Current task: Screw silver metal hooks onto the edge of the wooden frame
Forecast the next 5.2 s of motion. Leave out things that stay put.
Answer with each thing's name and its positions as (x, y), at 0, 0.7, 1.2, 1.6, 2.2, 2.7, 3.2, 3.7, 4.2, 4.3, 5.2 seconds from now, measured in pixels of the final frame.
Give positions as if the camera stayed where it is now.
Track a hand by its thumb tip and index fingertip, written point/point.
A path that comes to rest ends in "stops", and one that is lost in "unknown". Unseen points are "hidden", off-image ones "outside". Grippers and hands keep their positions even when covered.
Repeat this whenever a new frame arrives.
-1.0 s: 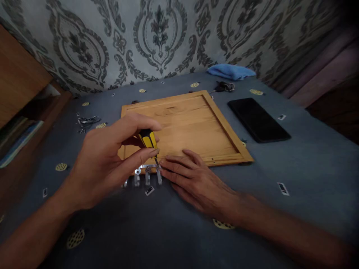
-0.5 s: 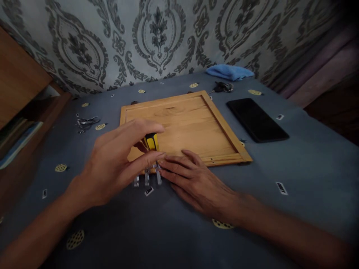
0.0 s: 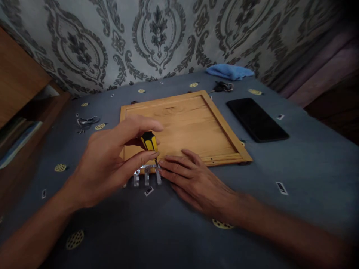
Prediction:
yellow and black screwdriver: (150, 143) (151, 143) (151, 144) (153, 147) (151, 143) (153, 148) (151, 144) (150, 146) (150, 144) (150, 142) (149, 136)
left hand: (154, 149)/(166, 132) (157, 149)/(166, 134) (157, 148)/(165, 131) (160, 152)/(170, 139) (158, 149)/(168, 136) (158, 155)/(173, 145) (163, 152)/(166, 135) (164, 153)/(171, 140) (162, 153)/(170, 140) (162, 150)/(170, 138) (181, 111)/(166, 160)

